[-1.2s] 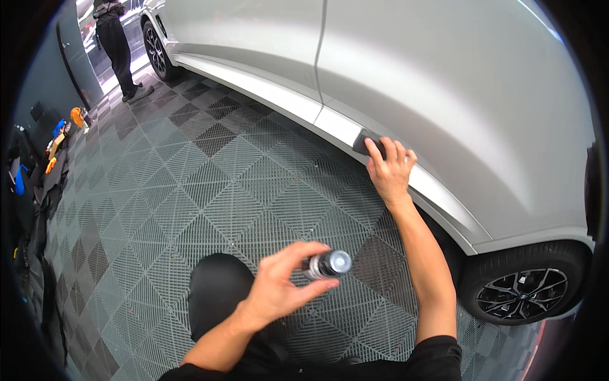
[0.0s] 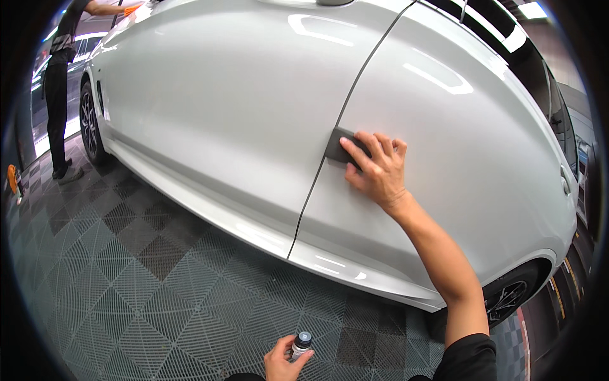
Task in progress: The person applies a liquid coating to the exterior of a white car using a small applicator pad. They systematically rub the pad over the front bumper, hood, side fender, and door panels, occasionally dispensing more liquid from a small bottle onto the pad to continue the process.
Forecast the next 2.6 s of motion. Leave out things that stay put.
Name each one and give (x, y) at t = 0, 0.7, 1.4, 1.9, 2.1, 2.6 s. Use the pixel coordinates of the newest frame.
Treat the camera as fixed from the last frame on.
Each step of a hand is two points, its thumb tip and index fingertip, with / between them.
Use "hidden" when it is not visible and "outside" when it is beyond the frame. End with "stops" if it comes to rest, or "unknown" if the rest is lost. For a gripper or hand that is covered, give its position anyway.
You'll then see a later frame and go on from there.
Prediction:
black applicator pad: (346, 148) (417, 23) (450, 28) (425, 107) (381, 166) (332, 249)
small dark coating bottle: (302, 346) (286, 325) (294, 318) (296, 335) (294, 352) (295, 380)
left hand: (310, 353)/(296, 338) (295, 332)/(283, 319) (302, 325)/(290, 313) (303, 342)/(289, 327) (304, 360)/(289, 342) outside/(288, 369)
right hand: (358, 164)/(347, 144) (423, 35)/(419, 17) (457, 33)/(452, 22) (418, 116)/(420, 91) (384, 180)/(384, 161) (339, 259)/(330, 251)

